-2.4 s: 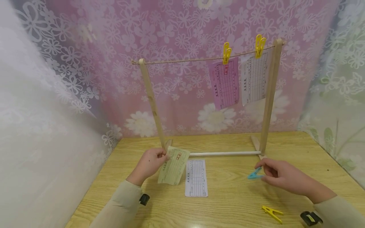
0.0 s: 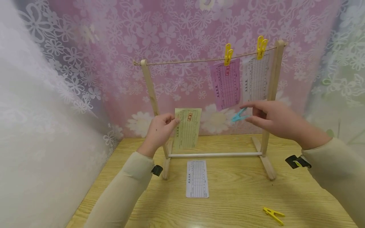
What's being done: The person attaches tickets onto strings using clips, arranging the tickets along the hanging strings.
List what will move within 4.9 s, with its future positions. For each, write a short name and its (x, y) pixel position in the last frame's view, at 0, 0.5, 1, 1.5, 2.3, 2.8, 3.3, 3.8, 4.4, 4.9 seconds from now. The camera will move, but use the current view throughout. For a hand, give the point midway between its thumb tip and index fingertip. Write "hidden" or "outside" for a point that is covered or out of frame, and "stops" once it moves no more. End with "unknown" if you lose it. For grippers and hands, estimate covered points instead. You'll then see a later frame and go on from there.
yellow-green paper ticket: (187, 129) (188, 117) (187, 105) (190, 93) (197, 90) (196, 91) (200, 87) stops
blue plastic clip: (238, 116) (233, 89) (222, 66) (208, 55) (203, 61) stops
left hand: (181, 123) (182, 111) (181, 100) (184, 87) (191, 83) (192, 84) (190, 91) (188, 102) (187, 120) (190, 136)
right hand: (245, 115) (241, 85) (233, 64) (216, 51) (211, 57) (209, 56) (212, 62) (222, 83) (238, 113) (248, 135)

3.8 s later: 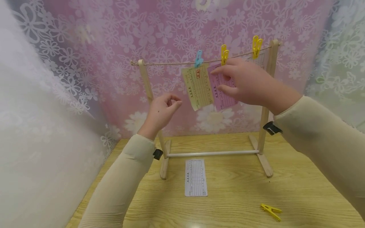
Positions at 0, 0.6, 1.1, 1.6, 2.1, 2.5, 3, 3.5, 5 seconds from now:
yellow plastic clip: (271, 211) (271, 211) (271, 211) (271, 211) (271, 211) (271, 211) (271, 211) (271, 211) (271, 201)
left hand: (185, 101) (185, 119) (187, 135) (188, 147) (189, 155) (191, 160) (193, 162) (192, 165) (185, 157)
right hand: (219, 82) (235, 112) (245, 134) (250, 147) (258, 161) (265, 175) (277, 195) (280, 210) (277, 200)

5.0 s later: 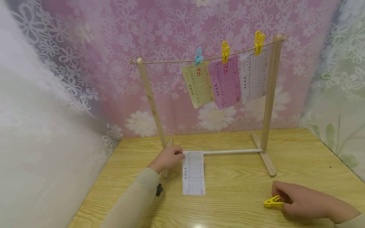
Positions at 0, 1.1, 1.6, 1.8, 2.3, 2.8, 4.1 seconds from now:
white paper ticket: (193, 173) (181, 155) (176, 147) (174, 144) (173, 134) (170, 122) (163, 92)
yellow plastic clip: (274, 202) (258, 174) (248, 152) (244, 143) (225, 125) (209, 100) (172, 56)
left hand: (187, 157) (174, 146) (169, 139) (167, 135) (166, 126) (163, 113) (158, 78)
right hand: (281, 201) (264, 172) (255, 151) (250, 142) (233, 124) (219, 100) (179, 50)

